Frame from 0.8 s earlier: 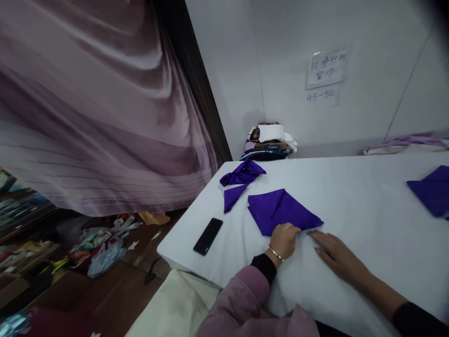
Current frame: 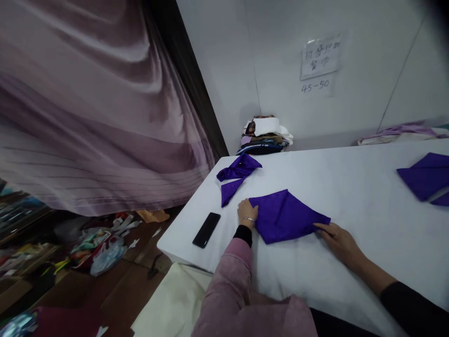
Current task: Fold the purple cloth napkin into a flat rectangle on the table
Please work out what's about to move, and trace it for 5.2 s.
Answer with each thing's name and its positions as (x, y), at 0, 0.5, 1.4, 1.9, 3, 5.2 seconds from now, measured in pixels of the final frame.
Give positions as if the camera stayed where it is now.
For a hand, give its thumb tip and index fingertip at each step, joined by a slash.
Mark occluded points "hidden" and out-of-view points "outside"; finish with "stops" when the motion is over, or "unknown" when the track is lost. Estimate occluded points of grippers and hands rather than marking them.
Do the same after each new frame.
purple cloth napkin: (286, 216) (291, 204) (306, 231) (299, 225) (326, 229) (336, 148)
left hand: (257, 206)/(250, 201) (243, 186)/(241, 184) (248, 231)/(247, 228) (246, 225)/(244, 231) (261, 185)/(263, 188) (246, 155)/(245, 151)
right hand: (319, 230)/(312, 225) (351, 218)/(345, 210) (398, 276)/(383, 262) (408, 270)/(388, 253) outside/(443, 257) unknown

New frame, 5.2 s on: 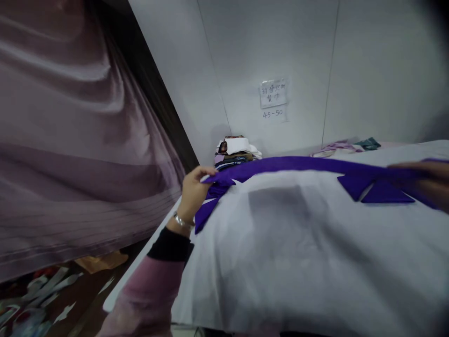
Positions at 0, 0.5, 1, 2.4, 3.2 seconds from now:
purple cloth napkin: (295, 165) (288, 230) (292, 237) stops
left hand: (215, 179)/(214, 175) (220, 264)/(230, 260) (238, 240)/(241, 234) (259, 196)/(252, 192) (251, 191)/(244, 187)

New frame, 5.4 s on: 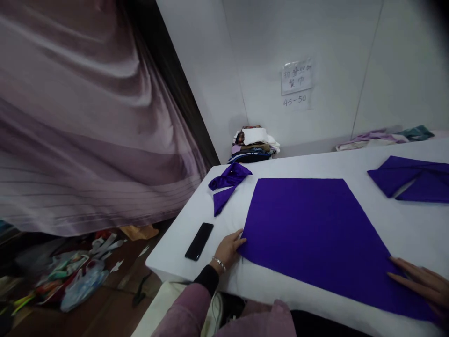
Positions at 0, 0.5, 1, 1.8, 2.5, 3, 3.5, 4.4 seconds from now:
purple cloth napkin: (312, 229) (306, 232) (309, 230) (307, 224) (297, 225) (297, 226) (315, 226) (312, 225)
left hand: (237, 250)/(247, 242) (239, 246)/(242, 245) (247, 207)/(249, 208) (255, 197)/(255, 201) (251, 198)/(250, 203) (253, 197)/(253, 201) (257, 201)/(258, 201) (252, 199)/(253, 200)

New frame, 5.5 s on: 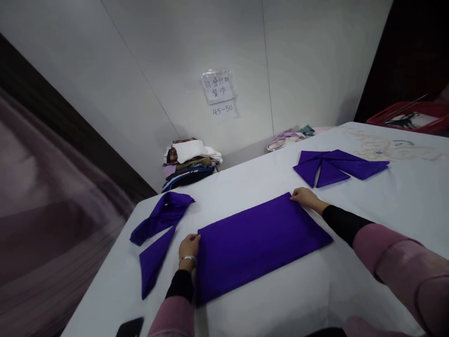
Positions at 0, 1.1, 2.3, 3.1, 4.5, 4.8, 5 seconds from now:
purple cloth napkin: (254, 243) (270, 240) (263, 243) stops
left hand: (199, 235)/(200, 237) (202, 234)/(202, 233) (243, 264)/(236, 246) (241, 261)/(234, 244) (242, 259)/(225, 247) (208, 274)/(194, 266) (210, 270)/(194, 263)

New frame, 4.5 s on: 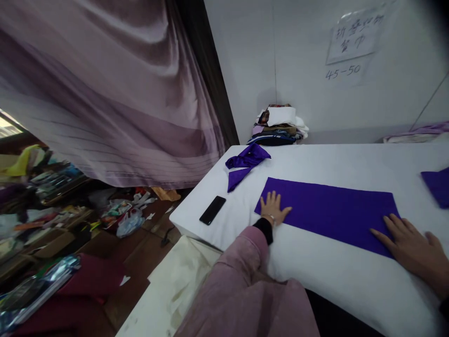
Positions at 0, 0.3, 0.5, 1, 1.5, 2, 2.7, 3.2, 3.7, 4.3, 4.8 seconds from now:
left hand: (291, 207)/(280, 195) (262, 201)/(254, 193) (264, 200)/(255, 191) (297, 192)/(293, 182) (293, 188)/(285, 180) (294, 188)/(286, 179) (271, 177)/(264, 173) (282, 199)/(275, 188) (280, 197)/(275, 186) (311, 210)/(304, 194) (268, 204)/(260, 194)

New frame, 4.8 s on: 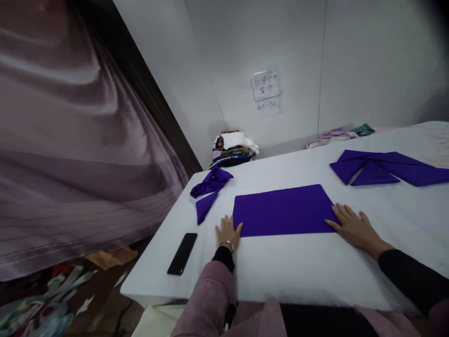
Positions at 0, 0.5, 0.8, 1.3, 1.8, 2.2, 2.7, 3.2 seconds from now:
left hand: (242, 223)/(232, 216) (251, 220)/(242, 210) (263, 221)/(260, 208) unknown

